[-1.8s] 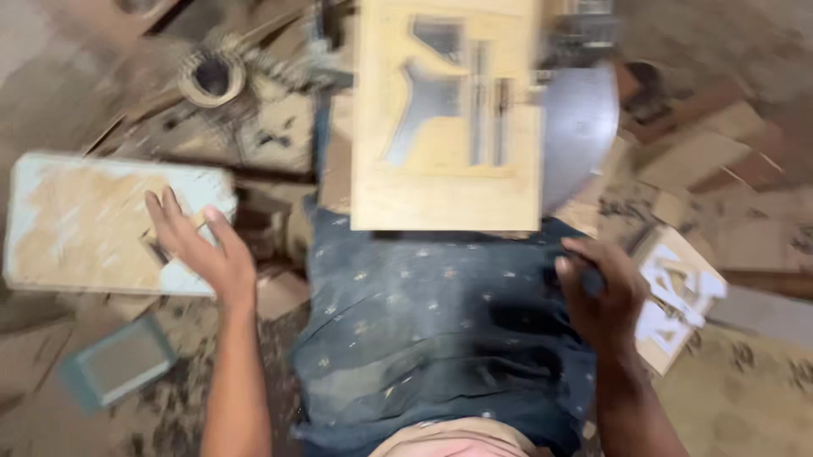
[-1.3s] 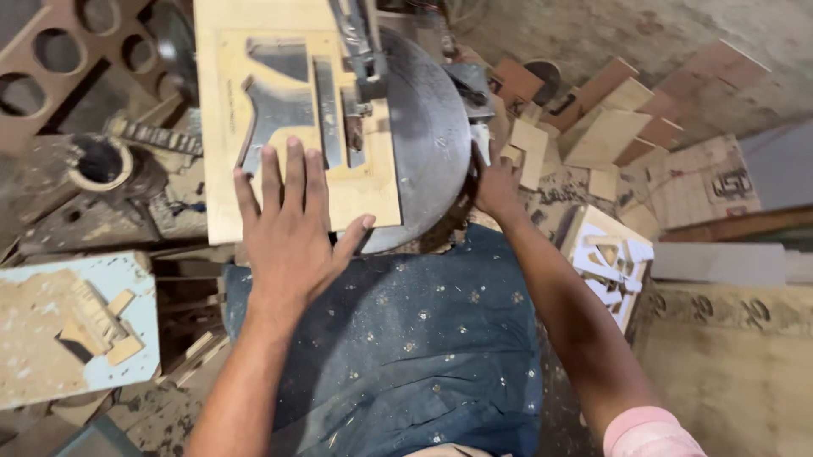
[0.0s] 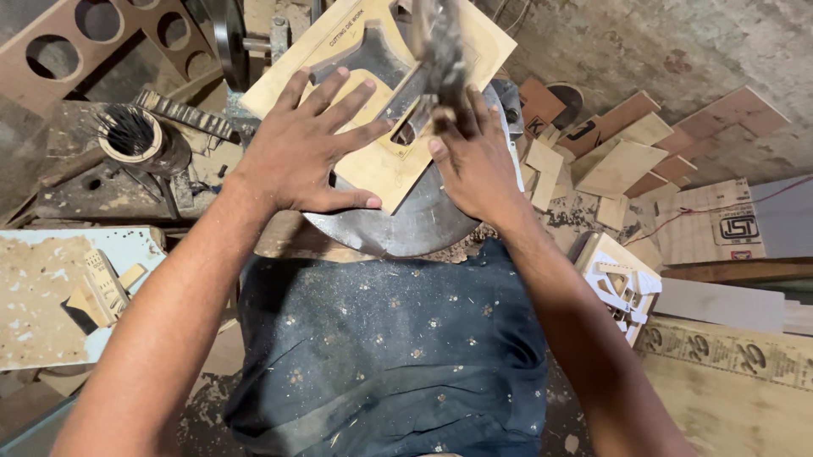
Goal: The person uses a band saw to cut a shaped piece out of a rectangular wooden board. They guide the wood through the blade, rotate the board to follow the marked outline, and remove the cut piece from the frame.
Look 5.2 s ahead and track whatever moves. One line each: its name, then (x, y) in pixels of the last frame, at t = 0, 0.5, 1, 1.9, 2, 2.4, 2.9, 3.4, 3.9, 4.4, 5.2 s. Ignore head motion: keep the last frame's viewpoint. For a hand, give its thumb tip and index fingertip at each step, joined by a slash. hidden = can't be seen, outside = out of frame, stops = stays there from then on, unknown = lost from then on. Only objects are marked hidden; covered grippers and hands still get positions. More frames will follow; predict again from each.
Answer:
plywood board with cut-outs: (379, 86) (381, 83) (378, 77) (323, 103) (325, 102) (334, 92) (336, 86) (334, 86) (338, 82) (332, 78) (314, 86)
left hand: (381, 207)/(386, 121) (376, 200)/(383, 115) (377, 196)/(381, 114) (406, 204)/(355, 136) (408, 206)/(359, 134) (405, 203)/(361, 136) (407, 199)/(363, 131) (410, 195)/(364, 127) (408, 191)/(363, 126) (375, 197)/(335, 118) (349, 213)/(314, 149)
right hand: (434, 144)/(440, 131) (430, 137)/(436, 119) (431, 136)/(436, 122) (409, 126)/(402, 102) (408, 127)/(405, 113) (412, 129)/(415, 125) (413, 125)/(409, 93) (418, 127)/(429, 89) (414, 152)/(417, 141) (414, 170)/(420, 126) (415, 166)/(417, 130)

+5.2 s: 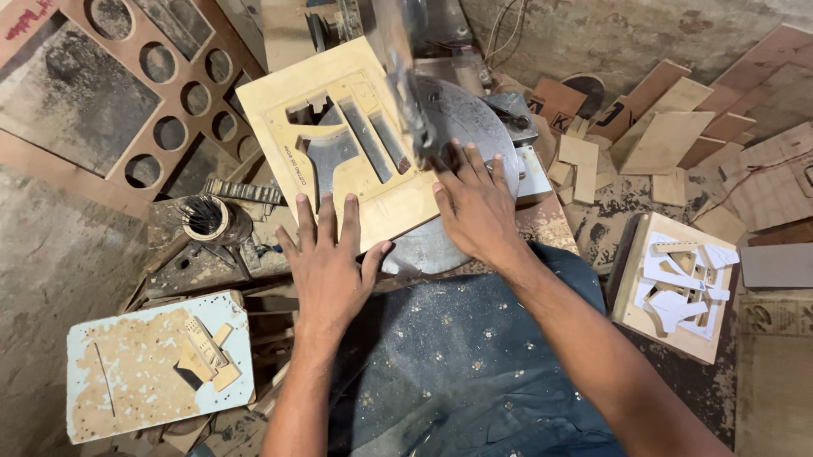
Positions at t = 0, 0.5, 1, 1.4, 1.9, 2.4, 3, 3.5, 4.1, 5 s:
plywood board with cut-outs: (340, 143) (332, 158) (340, 205) (368, 244) (369, 240) (368, 240) (366, 238) (362, 234) (343, 156) (375, 125)
left hand: (389, 243)/(349, 196) (393, 267)/(353, 214) (439, 310)/(408, 260) (495, 292)/(466, 266) (494, 294)/(466, 264) (491, 291)/(464, 263) (487, 292)/(461, 265) (494, 284)/(438, 253) (372, 259)/(348, 221) (365, 208)/(332, 175)
right hand: (439, 189)/(434, 158) (439, 182)/(431, 153) (435, 174)/(422, 154) (425, 164)/(402, 145) (429, 167)/(411, 148) (429, 166)/(409, 148) (426, 166)/(412, 149) (430, 171)/(416, 149) (433, 193)/(428, 156) (410, 217)/(434, 169)

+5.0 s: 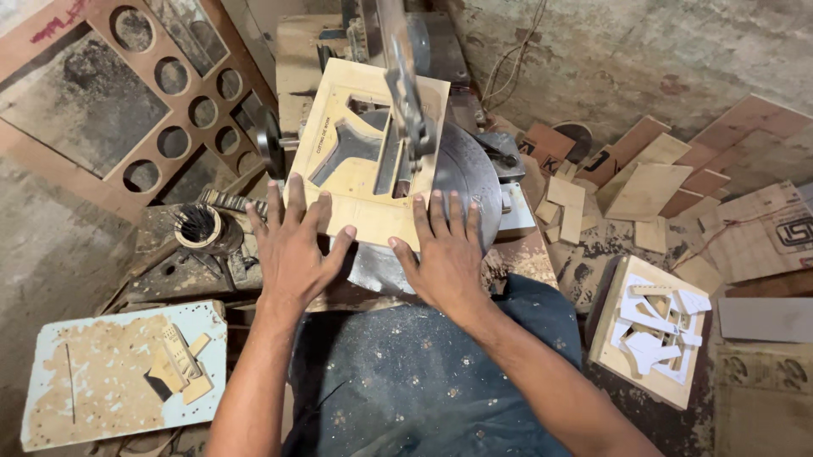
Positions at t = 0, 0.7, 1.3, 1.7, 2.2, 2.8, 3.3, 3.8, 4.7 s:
plywood board with cut-outs: (370, 152) (388, 165) (379, 176) (379, 177) (370, 178) (361, 173) (376, 177) (382, 179) (524, 156)
saw upper arm with blade clamp: (400, 74) (400, 74) (400, 74) (400, 74) (393, 58) (378, 12) (339, 45) stops
left hand: (353, 229)/(325, 195) (348, 229)/(329, 190) (328, 225)/(315, 186) (343, 205)/(340, 167) (436, 189)/(422, 175) (435, 179)/(430, 177) (382, 199)/(367, 170) (331, 194)/(315, 190) (441, 187)/(437, 174)
right hand: (395, 241)/(422, 198) (499, 202)/(513, 183) (466, 156)/(478, 143) (488, 127)/(487, 107) (433, 54)/(420, 73) (404, 61)/(450, 10) (489, 71)/(486, 58) (468, 194)/(451, 190) (523, 188)/(469, 224)

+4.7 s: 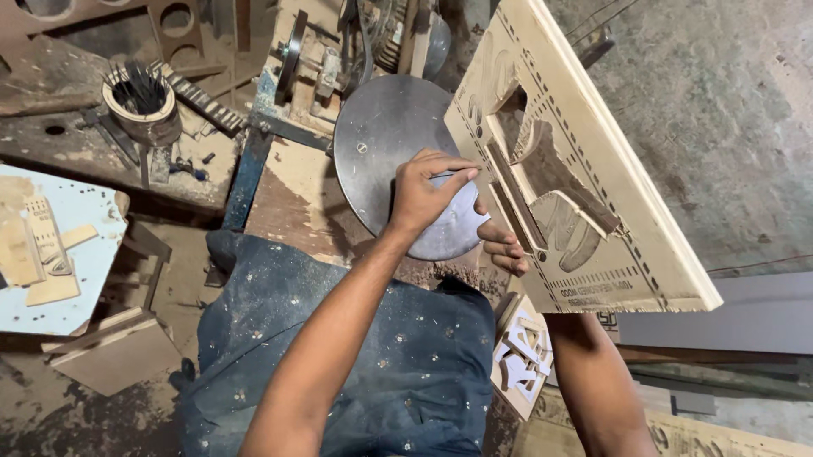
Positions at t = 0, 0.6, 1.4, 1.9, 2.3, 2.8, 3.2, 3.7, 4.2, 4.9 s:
plywood board with cut-outs: (559, 178) (501, 207) (420, 213) (403, 207) (400, 205) (393, 222) (393, 222) (394, 225) (375, 220) (359, 215)
saw upper arm with blade clamp: (587, 44) (587, 44) (587, 44) (587, 44) (529, 88) (511, 78) (528, 69) (612, 43) (534, 76) (523, 96)
left hand: (471, 174)/(472, 163) (471, 170)/(468, 157) (377, 209)/(339, 160) (396, 184)/(375, 133) (455, 150)/(445, 142) (454, 164)/(454, 117) (454, 157)/(457, 131) (447, 168)/(460, 145) (415, 150)/(400, 107) (410, 136)/(411, 112)
right hand: (545, 202)/(487, 213) (507, 183)/(482, 198) (471, 180)/(461, 177) (508, 125)/(497, 123) (525, 140)/(523, 99) (509, 44)/(517, 45) (501, 45)/(513, 40) (533, 117)/(537, 105) (461, 6)/outside (455, 235)/(471, 204)

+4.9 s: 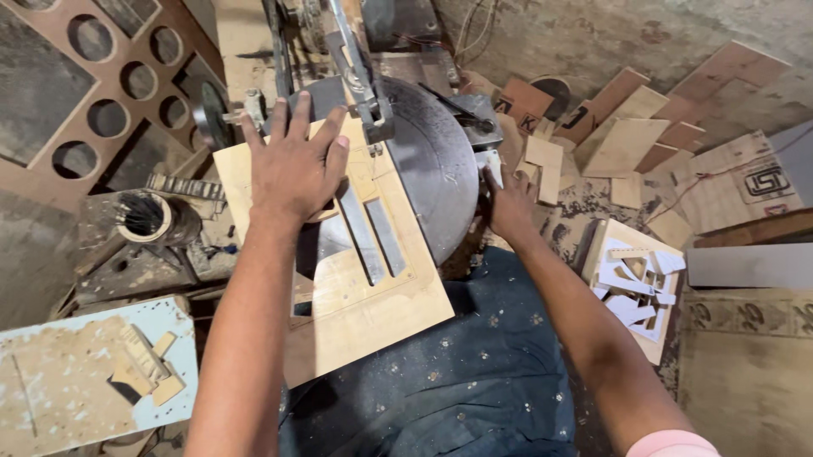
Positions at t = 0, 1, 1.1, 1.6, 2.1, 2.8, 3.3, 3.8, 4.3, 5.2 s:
plywood board with cut-outs: (333, 248) (325, 242) (321, 243) (325, 237) (324, 234) (316, 240) (317, 240) (317, 235) (322, 238) (384, 246)
left hand: (340, 140)/(337, 108) (353, 139)/(348, 107) (353, 139)/(352, 105) (353, 141)/(353, 105) (354, 137)/(354, 104) (345, 140)/(341, 107) (346, 138)/(343, 105) (343, 137)/(339, 102) (335, 135)/(328, 93) (314, 186)/(280, 142)
right hand: (475, 198)/(479, 155) (382, 295)/(417, 229) (379, 297)/(416, 232) (366, 300)/(412, 235) (364, 296)/(409, 232) (365, 301)/(408, 229) (360, 294)/(405, 224) (367, 286)/(407, 217) (377, 281)/(412, 212) (415, 220)/(417, 174)

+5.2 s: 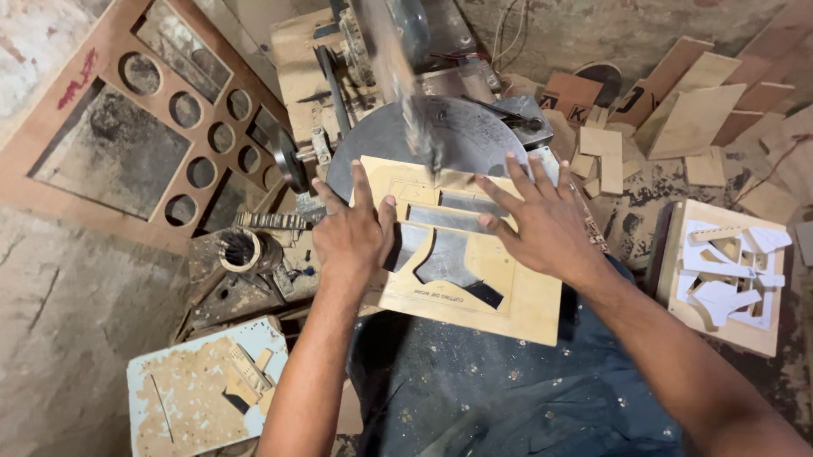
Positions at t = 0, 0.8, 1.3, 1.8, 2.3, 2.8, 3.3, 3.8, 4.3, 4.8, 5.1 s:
plywood board with cut-outs: (455, 250) (465, 240) (468, 242) (469, 235) (469, 228) (471, 221) (475, 208) (479, 186) (459, 167) stops
left hand: (385, 203)/(351, 169) (411, 203)/(382, 157) (407, 207)/(379, 162) (408, 201)/(381, 159) (410, 200)/(397, 161) (412, 203)/(389, 164) (417, 231)/(380, 193) (453, 288)/(399, 210) (476, 265)/(413, 214) (479, 257)/(407, 205) (478, 256)/(406, 205)
right hand: (481, 221)/(478, 178) (483, 205)/(482, 173) (481, 205)/(478, 173) (481, 200)/(474, 168) (477, 190)/(465, 156) (461, 290)/(493, 226) (465, 257)/(503, 189) (471, 217)/(491, 155) (464, 180)/(459, 137) stops

